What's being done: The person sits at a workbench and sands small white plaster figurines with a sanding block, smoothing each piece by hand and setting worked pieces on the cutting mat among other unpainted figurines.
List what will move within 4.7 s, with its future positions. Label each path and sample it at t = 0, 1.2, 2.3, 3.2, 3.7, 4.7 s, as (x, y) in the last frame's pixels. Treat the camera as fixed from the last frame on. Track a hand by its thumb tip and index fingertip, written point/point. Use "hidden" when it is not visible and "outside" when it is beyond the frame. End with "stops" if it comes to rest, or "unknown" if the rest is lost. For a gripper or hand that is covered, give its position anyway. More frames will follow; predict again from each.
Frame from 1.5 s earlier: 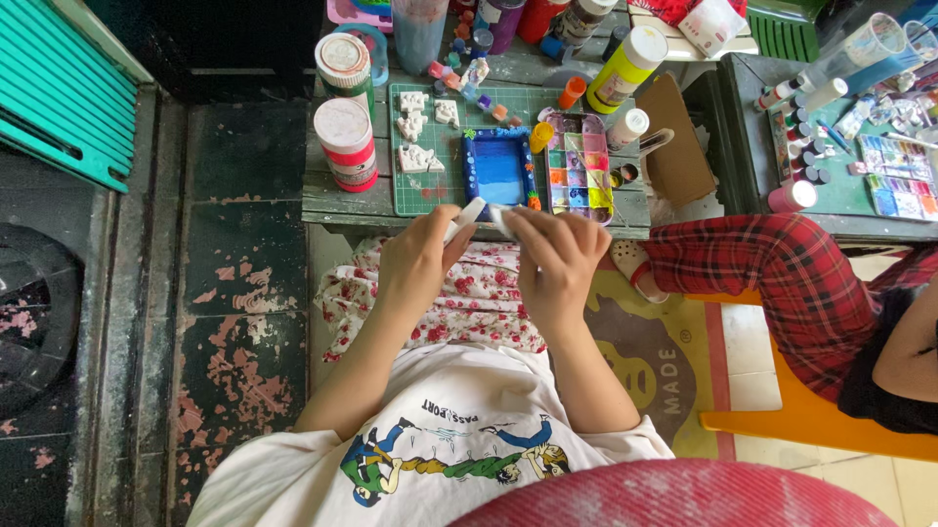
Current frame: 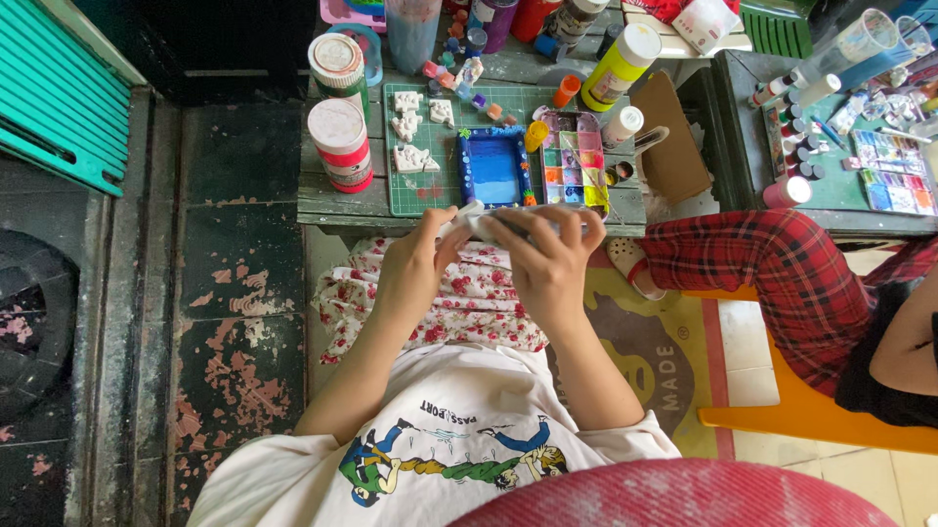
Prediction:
white plaster figurine: (460, 218) (465, 237) (463, 248) (459, 240) (460, 239) (461, 229)
gray folded sandpaper: (513, 225) (487, 280) (514, 239) (517, 241) (515, 233) (488, 266)
left hand: (456, 241)/(449, 214) (453, 207)/(467, 217) (454, 211)/(455, 198) (443, 205)/(442, 187) (444, 203)/(443, 187) (465, 214)/(463, 199)
right hand: (514, 242)/(491, 220) (483, 278)/(484, 261) (501, 264)/(484, 245) (503, 268)/(482, 243) (503, 253)/(484, 227) (487, 262)/(487, 239)

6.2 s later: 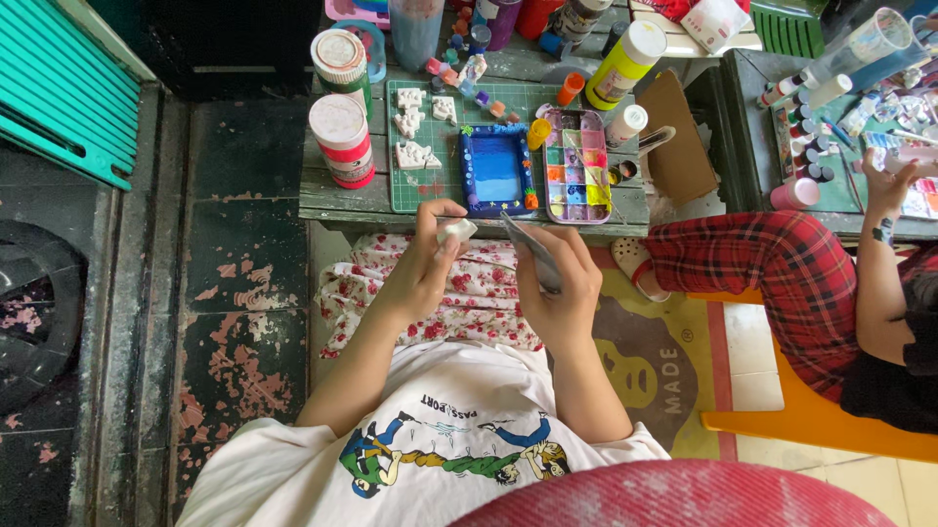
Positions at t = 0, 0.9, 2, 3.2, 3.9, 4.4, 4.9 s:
white plaster figurine: (456, 230) (467, 224) (461, 216) (467, 214) (467, 213) (454, 228) (451, 234)
gray folded sandpaper: (535, 255) (483, 255) (479, 247) (486, 239) (507, 244) (521, 235) (525, 252)
left hand: (452, 234)/(458, 209) (448, 221)/(477, 200) (449, 211)/(474, 192) (457, 221)/(469, 202) (461, 216)/(472, 208) (472, 221)/(473, 222) (467, 225)/(478, 242)
right hand: (524, 246)/(525, 225) (485, 259)/(472, 235) (488, 255)/(471, 231) (491, 250)/(479, 225) (494, 236)/(495, 218) (508, 232)/(510, 211) (511, 243)/(518, 227)

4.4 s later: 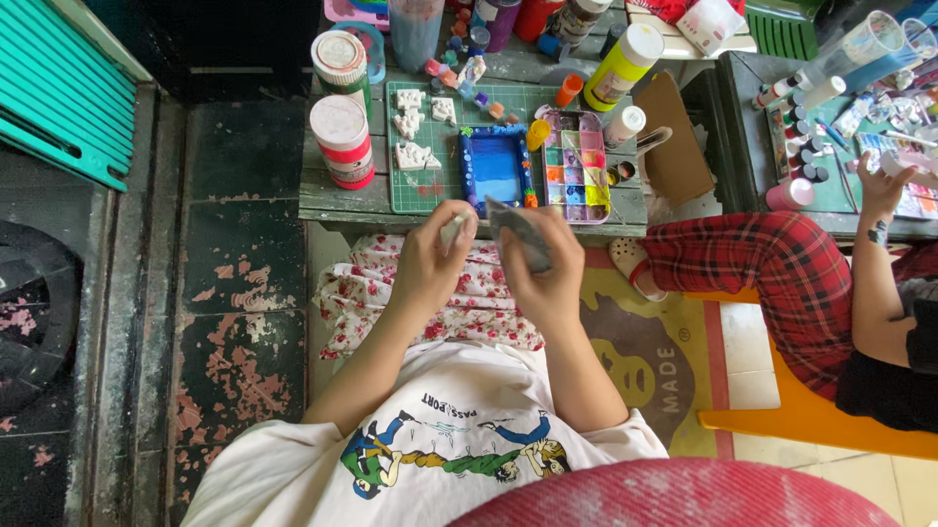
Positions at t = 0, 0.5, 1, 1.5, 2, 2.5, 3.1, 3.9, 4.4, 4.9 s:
gray folded sandpaper: (520, 237) (524, 253) (507, 252) (519, 245) (506, 251) (534, 254) (512, 252) (500, 261) (504, 264) (542, 250)
left hand: (471, 223)/(472, 224) (466, 227)/(477, 244) (450, 215)/(471, 219) (456, 217)/(472, 220) (461, 219)/(469, 222) (454, 214)/(483, 245) (458, 217)/(478, 228) (459, 229)/(462, 219) (463, 238)/(465, 220) (449, 216)/(474, 234)
right hand: (507, 234)/(509, 213) (510, 245)/(517, 228) (493, 248)/(497, 227) (509, 237)/(509, 217) (495, 244)/(494, 224) (522, 241)/(530, 223) (500, 243)/(516, 207) (494, 236)/(491, 207) (497, 239)/(494, 215) (539, 225)/(543, 200)

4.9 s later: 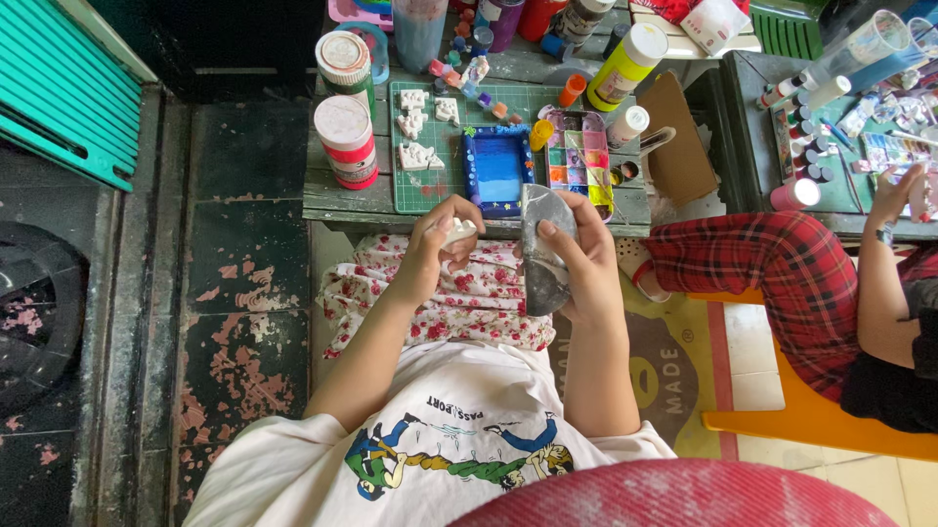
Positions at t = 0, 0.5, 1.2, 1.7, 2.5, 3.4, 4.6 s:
white plaster figurine: (459, 231) (458, 227) (460, 225) (456, 225) (471, 228) (444, 210) (465, 226)
gray folded sandpaper: (545, 249) (543, 260) (491, 258) (548, 244) (502, 243) (564, 248) (551, 260)
left hand: (452, 215)/(477, 233) (445, 194)/(472, 218) (441, 198)/(470, 215) (486, 226)/(479, 220) (457, 213)/(478, 217) (464, 205)/(474, 215) (439, 198)/(506, 200)
right hand: (542, 224)/(546, 199) (537, 243)/(550, 217) (494, 269)/(478, 252) (542, 240)/(546, 225) (502, 263)/(490, 243) (555, 247)/(559, 229) (543, 259)/(550, 242)

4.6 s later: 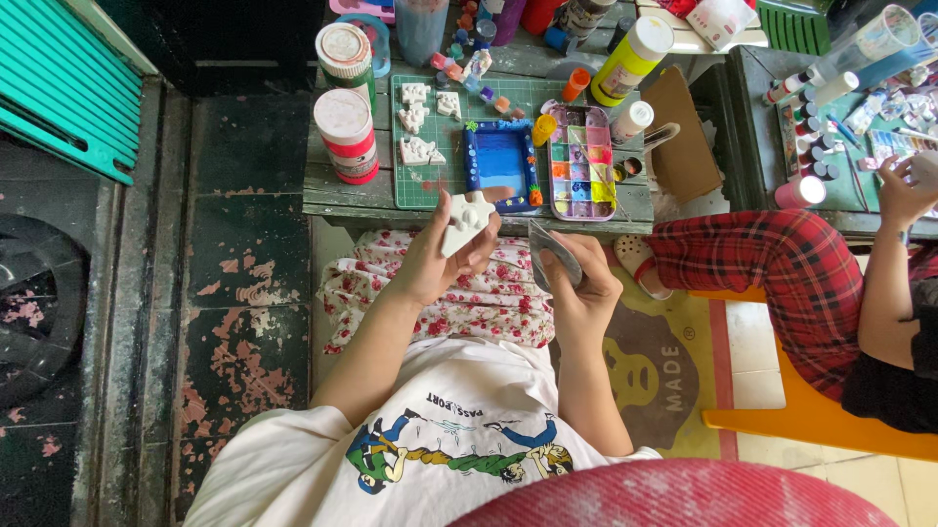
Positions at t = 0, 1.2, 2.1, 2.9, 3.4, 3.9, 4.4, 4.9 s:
white plaster figurine: (466, 221) (489, 219) (493, 220) (492, 218) (478, 224) (475, 219) (479, 224) (477, 227)
gray folded sandpaper: (553, 256) (526, 280) (538, 256) (528, 252) (518, 238) (530, 249) (529, 246) (525, 256)
left hand: (440, 193)/(508, 196) (472, 232)/(484, 208) (482, 242)/(484, 204) (483, 237)/(488, 203) (478, 236)/(486, 201) (475, 231)/(480, 195) (487, 231)/(483, 203) (477, 239)/(480, 205)
right hand: (544, 255)/(552, 239) (538, 265)/(531, 241) (528, 245)/(533, 229) (529, 250)/(523, 233) (525, 254)/(517, 233) (532, 248)/(533, 235) (519, 239)/(527, 216) (515, 239)/(524, 213)

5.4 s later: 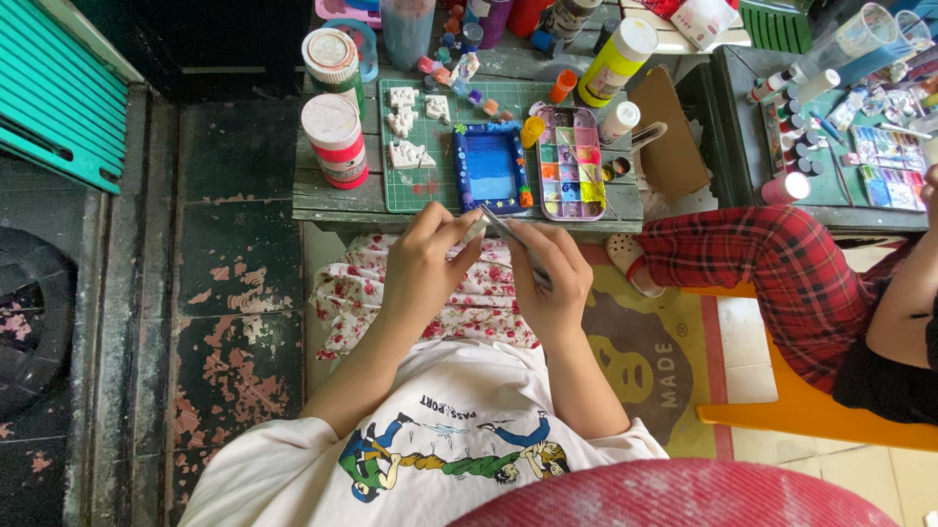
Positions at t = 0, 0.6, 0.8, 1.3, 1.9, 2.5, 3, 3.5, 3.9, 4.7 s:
white plaster figurine: (473, 228) (469, 221) (471, 219) (482, 222) (486, 231) (463, 241) (460, 220) (439, 213) (420, 187) (428, 170)
gray folded sandpaper: (520, 249) (494, 240) (529, 250) (528, 262) (513, 259) (497, 257) (484, 266) (477, 274) (514, 277) (526, 280)
left hand: (478, 239)/(478, 213) (471, 240)/(473, 210) (472, 236)/(471, 208) (461, 219)/(474, 204) (486, 258)/(485, 204) (450, 260)/(458, 211) (447, 237)/(445, 196) (431, 220)/(428, 194) (416, 194)/(410, 163) (428, 170)/(418, 154)
right hand: (516, 241)/(517, 222) (500, 251)/(487, 231) (523, 242)/(531, 221) (548, 246)/(540, 215) (537, 238)/(527, 212) (506, 240)/(509, 228) (498, 251)/(499, 245) (489, 260)/(489, 253) (527, 264)/(530, 257) (539, 266)/(541, 263)

